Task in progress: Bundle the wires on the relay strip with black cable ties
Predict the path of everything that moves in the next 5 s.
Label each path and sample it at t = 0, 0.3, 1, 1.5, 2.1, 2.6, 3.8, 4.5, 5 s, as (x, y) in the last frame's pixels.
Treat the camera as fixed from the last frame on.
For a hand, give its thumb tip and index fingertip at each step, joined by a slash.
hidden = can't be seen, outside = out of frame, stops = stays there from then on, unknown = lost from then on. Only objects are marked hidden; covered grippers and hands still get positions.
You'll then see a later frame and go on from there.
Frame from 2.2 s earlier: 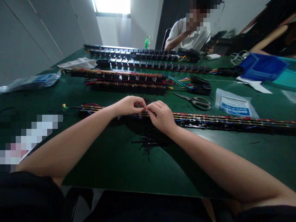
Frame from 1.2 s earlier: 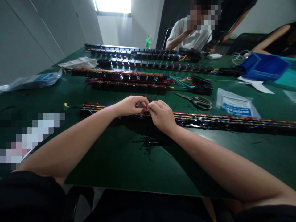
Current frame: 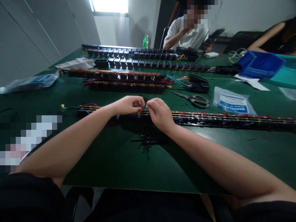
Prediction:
right hand: (149, 106)/(146, 108) (149, 106)/(146, 105) (147, 110)/(145, 111) (145, 111)/(144, 112) (145, 128)/(145, 128) (145, 128)/(147, 128) (143, 128)/(144, 130) (144, 101)/(144, 103) (144, 98)/(144, 100)

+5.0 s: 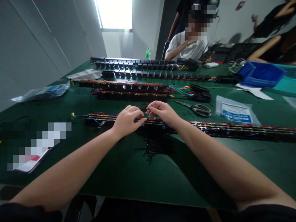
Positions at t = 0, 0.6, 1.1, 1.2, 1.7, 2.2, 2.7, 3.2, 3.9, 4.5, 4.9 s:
left hand: (145, 118)/(143, 117) (143, 118)/(142, 119) (138, 116)/(142, 117) (138, 117)/(142, 117) (137, 123)/(142, 121) (140, 123)/(141, 121) (137, 127)/(143, 126) (143, 126)/(143, 125) (144, 122)/(142, 123) stops
right hand: (148, 108)/(148, 109) (146, 112)/(147, 111) (150, 106)/(152, 106) (150, 106)/(151, 106) (146, 115)/(147, 116) (145, 117)/(145, 118) (145, 116)/(146, 117) (145, 116)/(146, 117) (146, 120)/(145, 119) stops

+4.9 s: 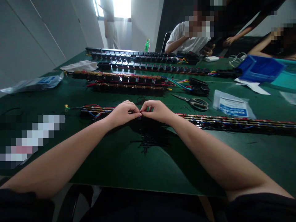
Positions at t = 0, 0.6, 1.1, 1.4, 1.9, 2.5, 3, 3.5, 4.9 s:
left hand: (141, 114)/(138, 116) (140, 114)/(137, 115) (141, 114)/(136, 116) (141, 113)/(139, 112) (139, 115)/(138, 114) (139, 116)/(137, 116) (139, 116)/(139, 117) (138, 120)/(134, 121) (141, 125)/(138, 124)
right hand: (142, 113)/(142, 113) (141, 112)/(141, 113) (142, 113)/(142, 112) (141, 114)/(141, 113) (142, 112)/(142, 112) (144, 108)/(146, 107) (145, 104)/(147, 104) (143, 119)/(140, 115) (141, 116)/(140, 116)

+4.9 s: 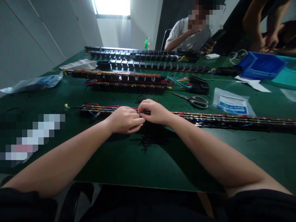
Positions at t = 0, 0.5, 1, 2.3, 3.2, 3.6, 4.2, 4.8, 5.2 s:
scissors with black and grey handles: (191, 100) (189, 98) (186, 98) (166, 112) (159, 117) (157, 117) stops
left hand: (141, 123)/(137, 122) (140, 116)/(139, 113) (140, 115)/(141, 111) (141, 108)/(142, 108) (138, 108)/(137, 110) (138, 107)/(137, 110) (139, 108)/(137, 110) (140, 109)/(140, 109) (139, 118)/(142, 118)
right hand: (141, 114)/(140, 115) (188, 95)/(185, 94) (191, 102)/(193, 100) (170, 125)/(180, 122) (163, 126)/(169, 126) (162, 125)/(168, 127) (162, 124)/(168, 126) (160, 123)/(167, 113) (160, 122)/(170, 121)

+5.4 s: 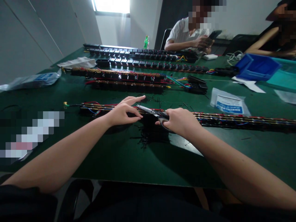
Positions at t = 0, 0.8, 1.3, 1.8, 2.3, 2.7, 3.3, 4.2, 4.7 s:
left hand: (139, 117)/(142, 117) (138, 107)/(143, 102) (135, 105)/(142, 105) (139, 108)/(144, 104) (142, 112)/(144, 105) (141, 110)/(143, 108) (134, 102)/(138, 98) (139, 107)/(140, 108) (139, 107)/(139, 108)
right hand: (158, 120)/(168, 119) (156, 122)/(167, 119) (159, 120)/(168, 118) (162, 120)/(168, 119) (162, 119)/(167, 119) (159, 122)/(167, 120) (161, 118)/(172, 118) (165, 123)/(172, 116) (157, 125)/(166, 119)

